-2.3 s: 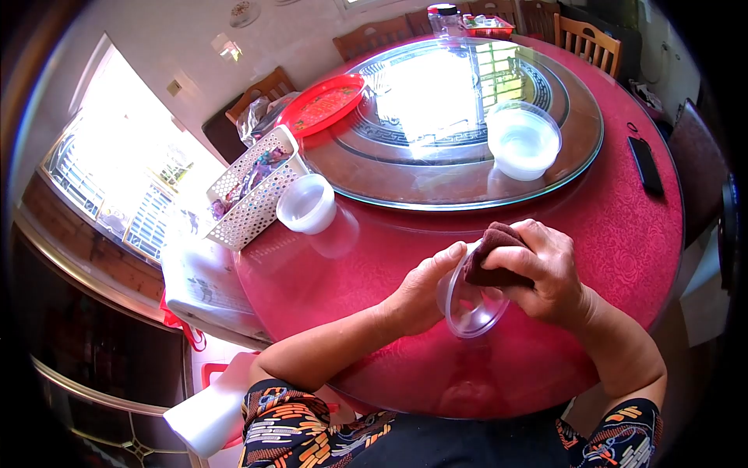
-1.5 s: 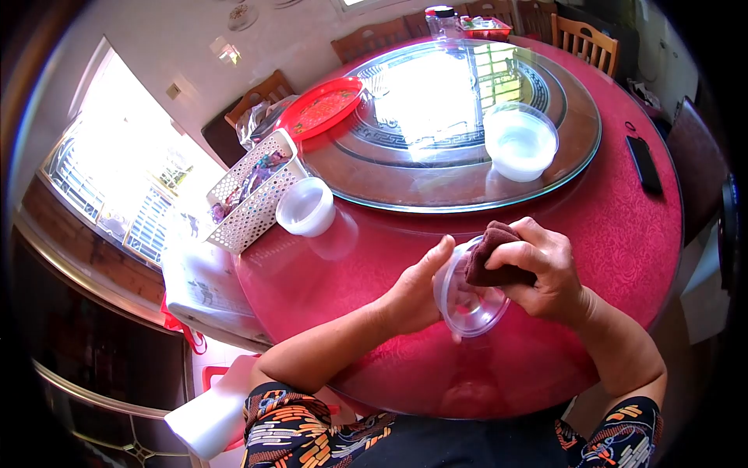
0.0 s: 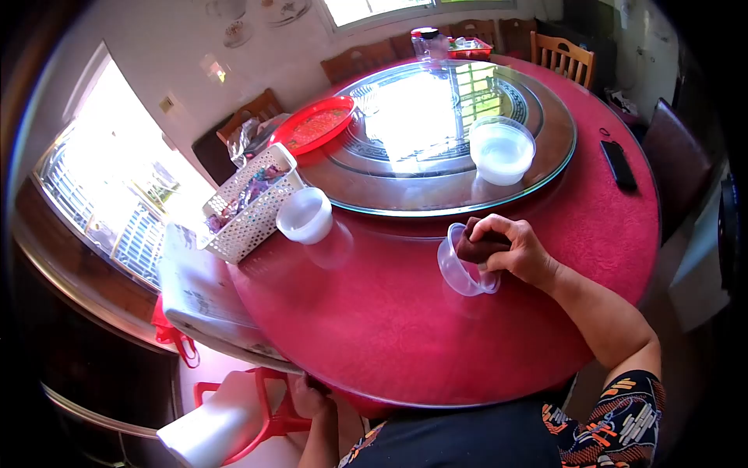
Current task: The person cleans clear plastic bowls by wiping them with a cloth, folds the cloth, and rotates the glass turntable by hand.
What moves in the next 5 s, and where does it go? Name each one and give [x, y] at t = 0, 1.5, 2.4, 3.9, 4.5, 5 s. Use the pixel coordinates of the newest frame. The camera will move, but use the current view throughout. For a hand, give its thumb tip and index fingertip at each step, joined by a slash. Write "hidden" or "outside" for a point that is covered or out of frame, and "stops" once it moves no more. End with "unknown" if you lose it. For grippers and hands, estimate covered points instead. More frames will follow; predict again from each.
clear plastic bowl: [467, 261] [463, 252] [463, 253] [462, 252] [467, 270] [465, 292]
brown cloth: [478, 242] [482, 236] [481, 235] [479, 237] [480, 249] [481, 271]
left hand: [301, 370]/[314, 374] [369, 345]/[376, 351] [373, 343]/[379, 348] [374, 350]/[379, 355] [342, 409]/[357, 412] [424, 228]/[451, 237]
right hand: [488, 268]/[477, 242] [481, 259]/[477, 232] [481, 259]/[476, 232] [482, 259]/[475, 233] [483, 264]/[477, 245] [480, 284]/[482, 280]

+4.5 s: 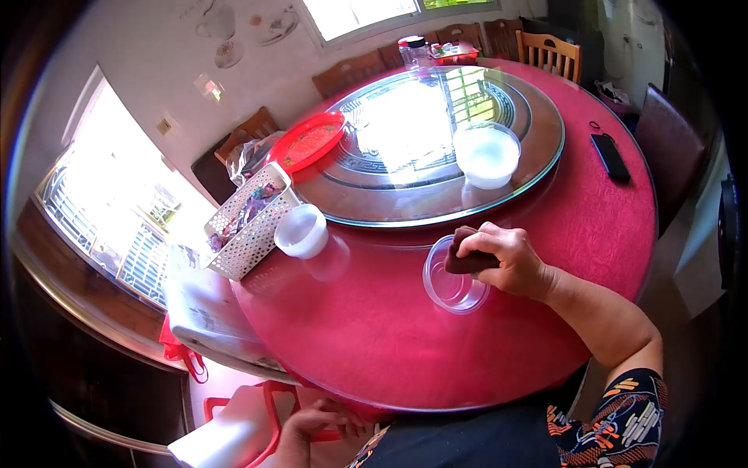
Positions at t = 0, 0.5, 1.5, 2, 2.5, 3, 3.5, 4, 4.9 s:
clear plastic bowl: [456, 275] [451, 297] [435, 270] [452, 285] [446, 273] [451, 286] [443, 276] stops
brown cloth: [467, 254] [465, 276] [472, 291] [465, 248] [453, 289] [455, 279] [463, 296] [460, 269] [459, 269]
left hand: [345, 416]/[361, 419] [410, 237]/[439, 244] [434, 262]/[431, 225] [432, 247]/[460, 242] [436, 250]/[448, 234] [427, 241]/[468, 257] [444, 270]/[442, 229] [439, 261]/[448, 233] [450, 276]/[445, 228]
right hand: [472, 269]/[463, 250] [466, 288]/[466, 285] [469, 304]/[455, 275] [463, 275]/[459, 253] [457, 305]/[447, 278] [459, 303]/[451, 297] [451, 299]/[445, 278] [460, 290]/[447, 276] [458, 294]/[446, 265]

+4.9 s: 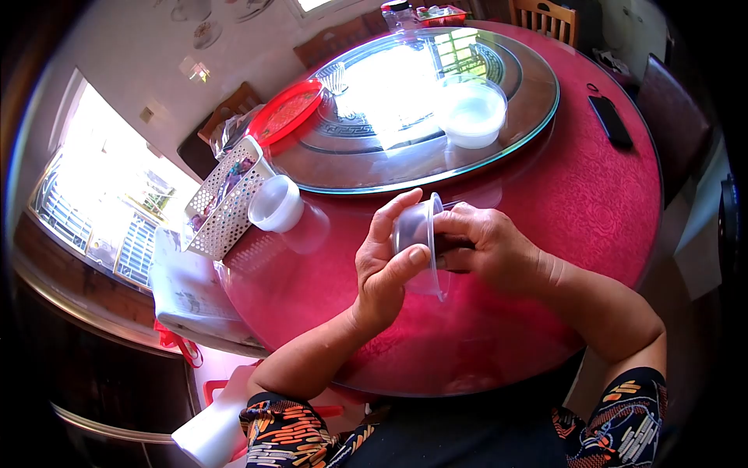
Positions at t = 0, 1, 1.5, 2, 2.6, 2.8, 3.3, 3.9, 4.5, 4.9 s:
clear plastic bowl: [420, 247] [436, 245] [433, 244] [420, 235] [416, 232] [432, 257] [403, 232] [421, 240] [418, 250] [417, 247]
brown cloth: [435, 239] [435, 234] [439, 232] [433, 234] [441, 209] [437, 221] [439, 223] [444, 201] [432, 262] [430, 247]
left hand: [418, 247]/[416, 190] [430, 250]/[431, 191] [430, 246]/[429, 191] [409, 228]/[423, 193] [371, 207]/[421, 189] [390, 213]/[443, 209] [368, 212]/[405, 194] [385, 204]/[427, 201] [395, 212]/[428, 203] [402, 220]/[424, 198]
right hand: [434, 268]/[420, 233] [447, 250]/[432, 230] [441, 247]/[432, 222] [434, 248]/[425, 222] [452, 226]/[437, 210] [441, 245]/[423, 231] [447, 241]/[436, 196] [447, 224]/[433, 203] [444, 284]/[428, 268] [433, 262]/[424, 229]

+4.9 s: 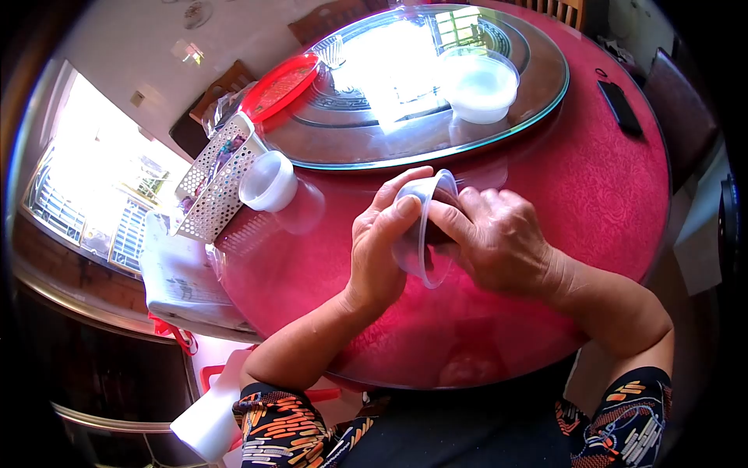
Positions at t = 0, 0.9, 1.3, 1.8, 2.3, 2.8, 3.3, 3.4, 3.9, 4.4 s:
clear plastic bowl: [424, 228] [436, 231] [428, 229] [423, 221] [435, 244] [387, 188] [374, 185] [376, 189] [413, 191] [419, 222]
brown cloth: [437, 228] [438, 222] [434, 226] [452, 237] [455, 253] [455, 192] [459, 186] [459, 192] [481, 165] [460, 183]
left hand: [409, 198]/[432, 173] [399, 192]/[446, 193] [403, 194]/[434, 177] [415, 218]/[419, 166] [426, 241]/[447, 186] [334, 161]/[393, 154] [300, 161]/[387, 149] [304, 161]/[390, 152] [363, 171]/[409, 169] [422, 213]/[431, 189]
right hand: [440, 245]/[431, 208] [447, 250]/[431, 238] [430, 246]/[428, 201] [446, 205]/[427, 200] [443, 292]/[420, 262] [451, 215]/[442, 176] [462, 196]/[455, 160] [457, 206]/[451, 165] [471, 188]/[476, 136] [458, 223]/[462, 176]

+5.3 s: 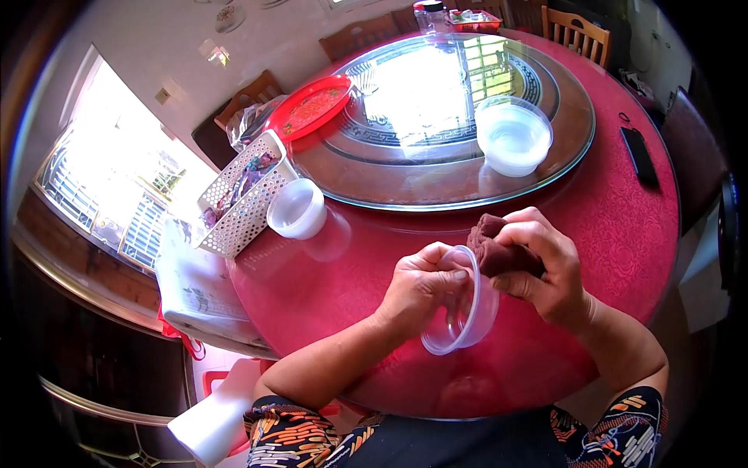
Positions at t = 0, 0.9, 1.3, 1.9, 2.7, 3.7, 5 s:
clear plastic bowl: [462, 302] [450, 342] [462, 302] [470, 246] [476, 252] [485, 263] [481, 271]
brown cloth: [500, 248] [506, 301] [514, 292] [486, 268] [508, 226] [519, 225] [510, 242]
left hand: [462, 268]/[465, 257] [480, 316]/[499, 298] [464, 267]/[468, 259] [467, 294]/[475, 286] [472, 283]/[483, 261] [480, 301]/[496, 261] [470, 289]/[488, 272]
right hand: [488, 288]/[501, 248] [510, 351]/[504, 289] [506, 333]/[512, 284] [483, 290]/[487, 269] [495, 249]/[502, 218] [497, 263]/[505, 218] [496, 258]/[497, 219]

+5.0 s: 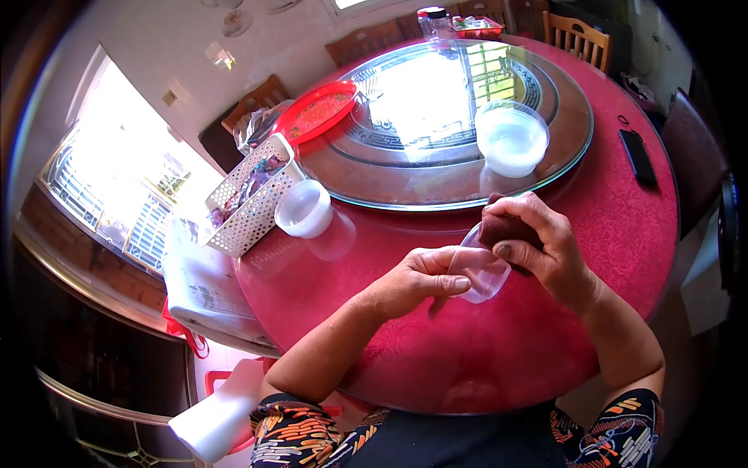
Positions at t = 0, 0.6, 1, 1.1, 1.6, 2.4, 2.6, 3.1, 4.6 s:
clear plastic bowl: [480, 264] [467, 270] [456, 243] [450, 241] [460, 251] [428, 221] [438, 228] [483, 251] [496, 283]
brown cloth: [507, 235] [493, 247] [504, 217] [494, 224] [510, 227] [487, 240] [483, 243] [516, 224] [548, 263]
left hand: [470, 282]/[488, 267] [463, 292]/[482, 261] [425, 239]/[460, 207] [419, 228]/[455, 201] [423, 233]/[466, 216] [402, 218]/[423, 186] [423, 230]/[438, 193] [475, 297]/[505, 263] [483, 320]/[498, 312]
right hand: [494, 250]/[495, 214] [484, 276]/[480, 237] [493, 242]/[492, 201] [486, 251]/[482, 216] [504, 228]/[496, 195] [479, 263]/[484, 206] [472, 269]/[474, 227] [510, 238]/[505, 202] [548, 285]/[520, 257]

